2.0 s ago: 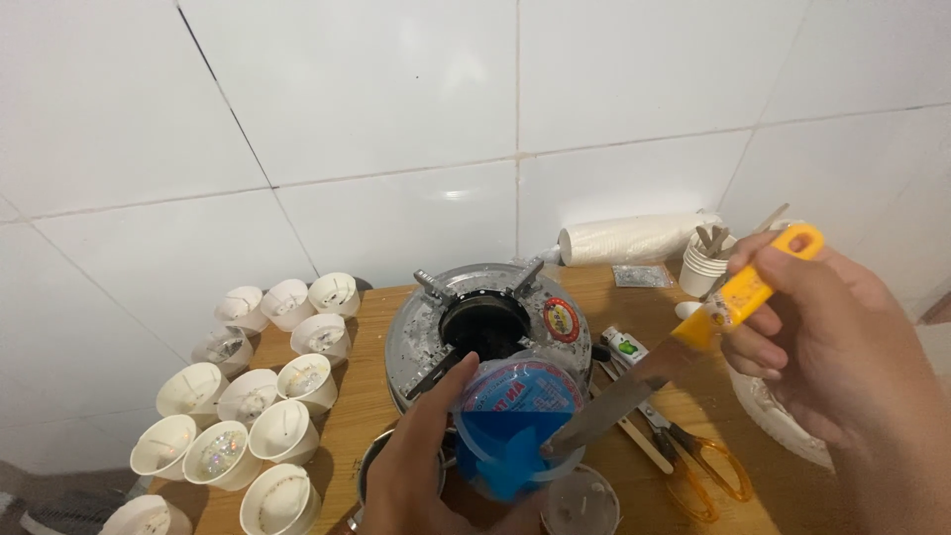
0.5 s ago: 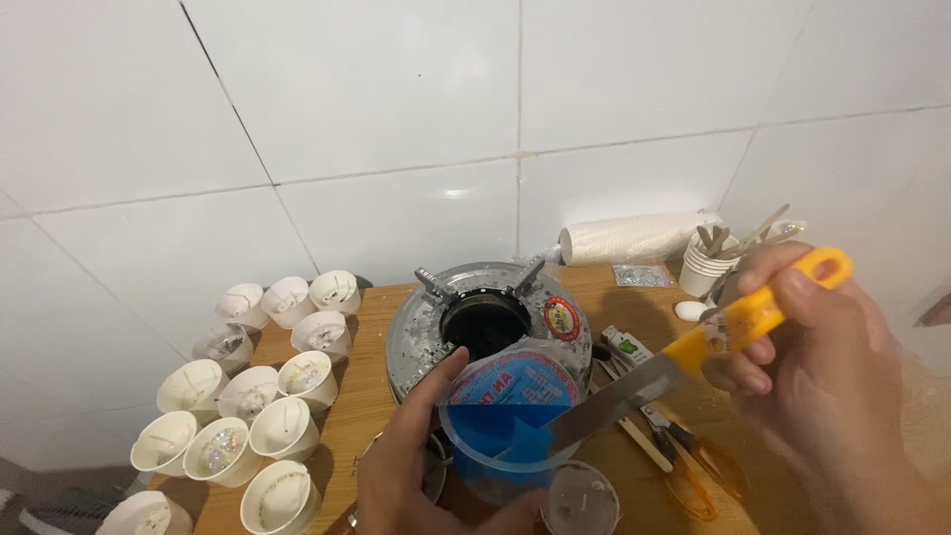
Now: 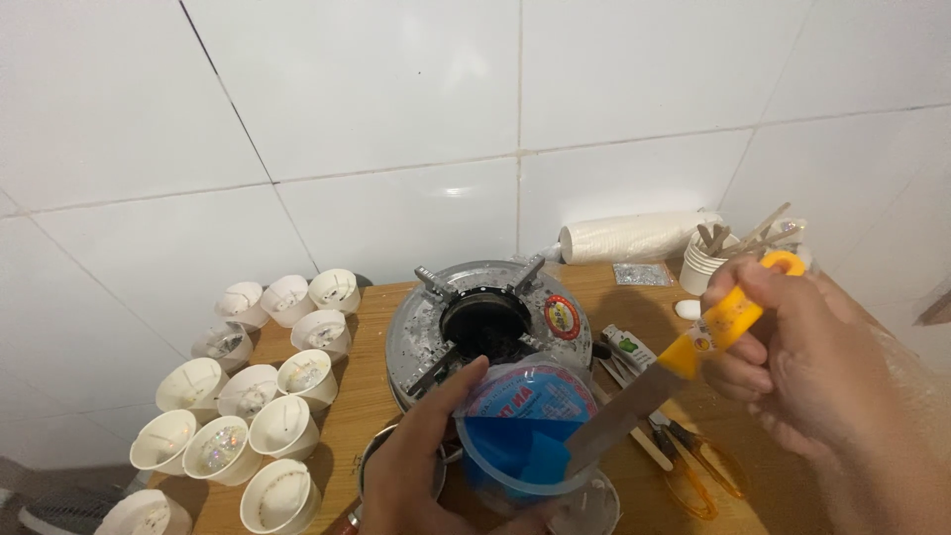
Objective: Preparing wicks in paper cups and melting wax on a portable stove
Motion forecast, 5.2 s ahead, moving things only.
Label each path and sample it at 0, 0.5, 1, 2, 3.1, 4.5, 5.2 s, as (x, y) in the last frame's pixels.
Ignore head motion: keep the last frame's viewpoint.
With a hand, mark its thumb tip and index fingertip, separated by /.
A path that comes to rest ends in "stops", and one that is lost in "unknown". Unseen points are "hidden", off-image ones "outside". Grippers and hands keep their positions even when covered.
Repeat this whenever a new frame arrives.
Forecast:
plastic tub of blue gel fuel: (528, 431) (522, 423) (523, 423) (675, 303) (691, 305) (653, 307) (653, 307)
yellow-handled knife: (681, 360) (669, 350) (695, 322) (947, 227) (856, 229) (657, 346) (589, 339)
chunk of blue gel fuel: (544, 456) (536, 446) (551, 389) (758, 208) (692, 205) (608, 251) (630, 254)
left hand: (566, 501)/(485, 354) (554, 488)/(472, 349) (558, 494)/(473, 353) (660, 352)/(624, 303) (678, 326)/(641, 298) (720, 439)/(712, 352) (611, 398)/(596, 357)
right hand: (740, 266)/(717, 302) (725, 265)/(705, 294) (756, 256)/(737, 273) outside outside (673, 441)/(688, 398) (725, 464)/(687, 392)

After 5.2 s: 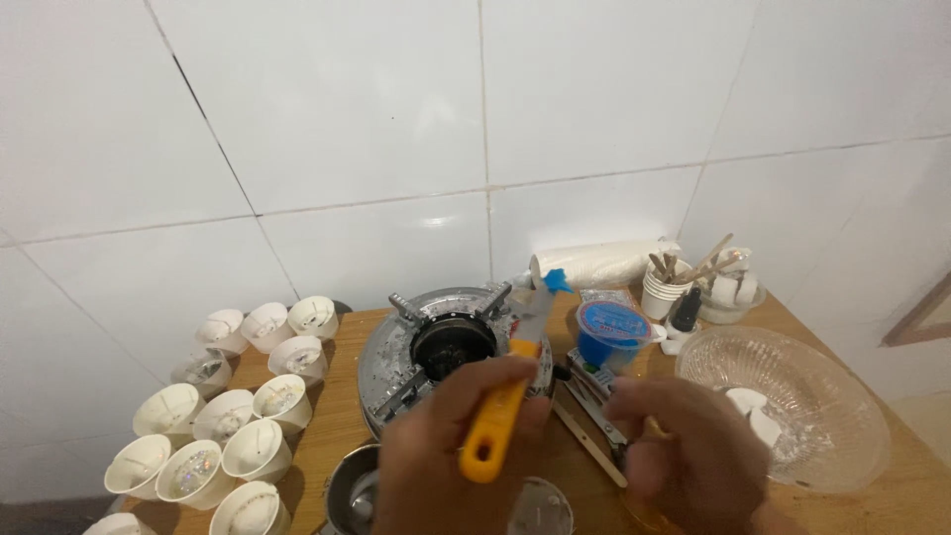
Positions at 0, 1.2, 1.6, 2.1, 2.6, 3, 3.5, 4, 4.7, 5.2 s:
yellow-handled knife: (522, 354) (330, 369) (325, 370) (342, 373) (366, 367) (381, 372) (393, 378) (409, 390) (370, 368) (388, 381)
white lighter with green apple print: (590, 374) (590, 374) (598, 371) (636, 305) (602, 373) (586, 367) (595, 392) (580, 399) (612, 363) (637, 347)
chunk of blue gel fuel: (556, 279) (440, 322) (437, 326) (454, 331) (480, 317) (497, 322) (509, 324) (526, 342) (456, 321) (437, 340)
left hand: (540, 407)/(527, 370) (284, 399)/(304, 374) (276, 398)/(296, 376) (300, 396)/(313, 378) (319, 408)/(332, 372) (329, 407)/(351, 375) (338, 418)/(363, 385) (358, 429)/(385, 393) (341, 402)/(356, 371) (357, 430)/(391, 387)
right hand: (640, 464)/(620, 403) (598, 397)/(617, 382) (596, 393)/(619, 393) (617, 319)/(605, 331) (598, 329)/(589, 402) (582, 344)/(564, 388) (575, 343)/(590, 426) (562, 360)/(583, 434) (627, 297)/(594, 380) (653, 289)/(622, 368)

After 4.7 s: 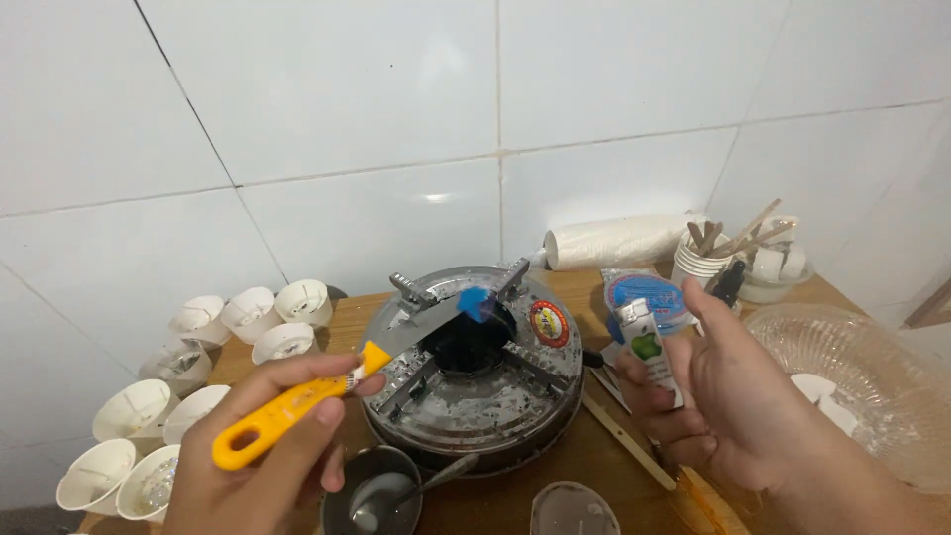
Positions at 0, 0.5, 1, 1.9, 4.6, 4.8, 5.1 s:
yellow-handled knife: (370, 360) (393, 375) (397, 383) (340, 358) (683, 383) (681, 391) (677, 382)
white lighter with green apple print: (648, 351) (676, 332) (677, 331) (658, 322) (637, 405) stops
small metal pot with wooden handle: (373, 495) (373, 495) (373, 495) (373, 495) hidden (357, 432) (433, 299)
small metal spoon: (421, 487) (421, 487) (421, 487) (421, 487) hidden (412, 410) (494, 271)
chunk of blue gel fuel: (474, 302) (453, 323) (452, 357) stops
left hand: (335, 403)/(353, 364) (355, 438)/(397, 383) (359, 450)/(400, 386) (319, 420)/(318, 360) unknown
right hand: (676, 271)/(638, 371) (706, 261)/(674, 356) (702, 263)/(674, 353) (669, 351)/(679, 357) (657, 426)/(683, 415) (649, 439)/(675, 421) (639, 429)/(676, 420)

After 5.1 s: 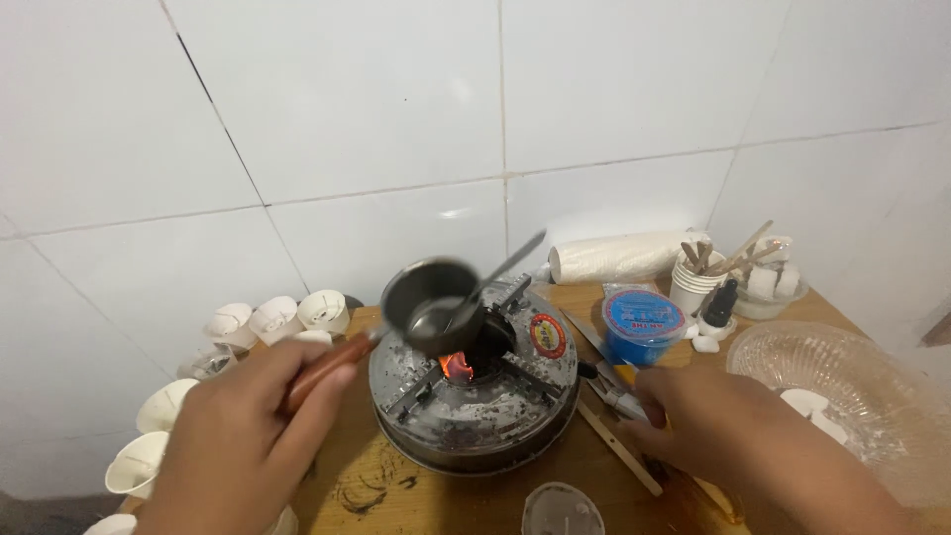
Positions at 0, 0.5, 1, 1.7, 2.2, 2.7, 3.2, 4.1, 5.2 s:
small metal pot with wooden handle: (432, 306) (429, 318) (434, 312) (444, 320) (457, 332) (458, 340) (458, 338) stops
small metal spoon: (487, 282) (471, 295) (469, 289) (474, 304) (490, 319) (488, 329) (487, 329) (482, 326) (464, 314)
left hand: (339, 382)/(345, 374) (360, 397)/(363, 384) (377, 403)/(365, 396) (389, 406)/(367, 400) (398, 409)/(378, 403) (394, 406)/(383, 394) stops
right hand: (626, 430)/(661, 423) (637, 370)/(679, 402) (620, 357)/(655, 392) (614, 361)/(653, 395) (610, 364)/(656, 397) (607, 364)/(653, 400) (604, 366)/(649, 399) (507, 290)/(539, 275) (494, 282)/(476, 277)

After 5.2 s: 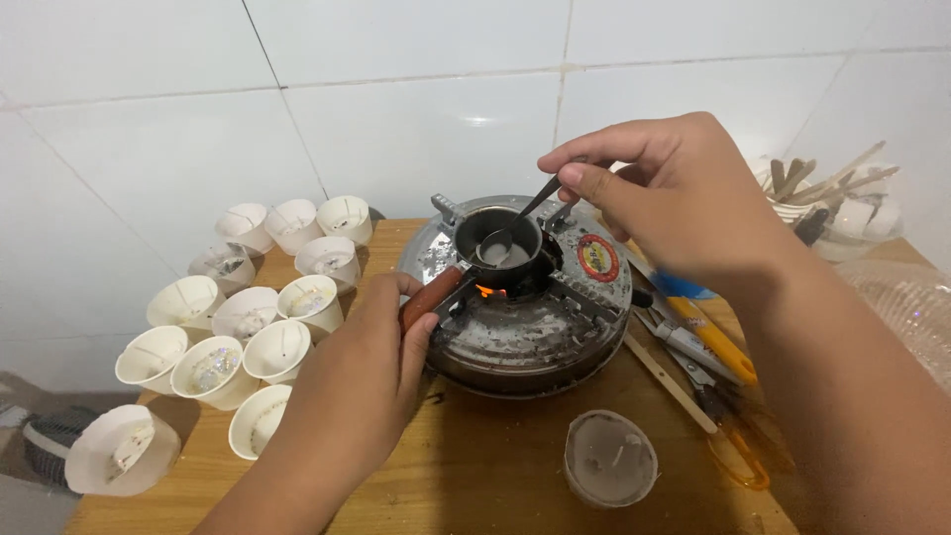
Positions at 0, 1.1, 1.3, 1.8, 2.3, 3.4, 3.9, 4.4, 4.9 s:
small metal spoon: (533, 204) (541, 236) (547, 241) (544, 253) (559, 250) (560, 252) (550, 244) (557, 237) (547, 218)
right hand: (565, 175)/(541, 170) (591, 230)/(575, 236) (627, 235)/(611, 246) (591, 249)/(587, 261) (633, 244)/(624, 267) (638, 243)/(651, 260) (593, 231)/(588, 230) (605, 219)/(600, 223) (599, 204)/(599, 207)

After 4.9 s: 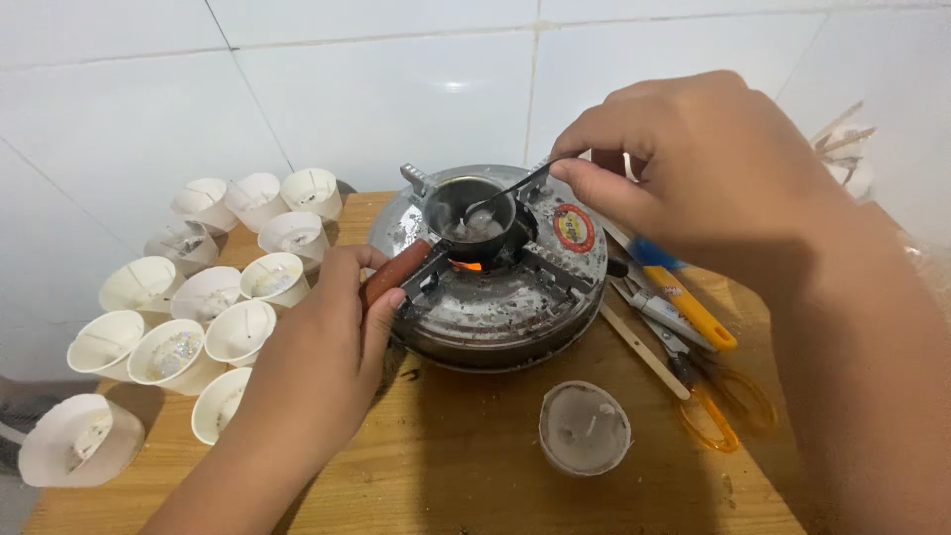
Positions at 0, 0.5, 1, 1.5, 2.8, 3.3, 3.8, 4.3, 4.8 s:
right hand: (568, 169)/(568, 173) (560, 172)/(556, 181) (557, 174)/(566, 190) (558, 174)/(597, 202) (551, 182)/(582, 208) (554, 157)/(553, 172) (556, 161)/(560, 177) (539, 183)/(549, 215) (562, 152)/(562, 165)

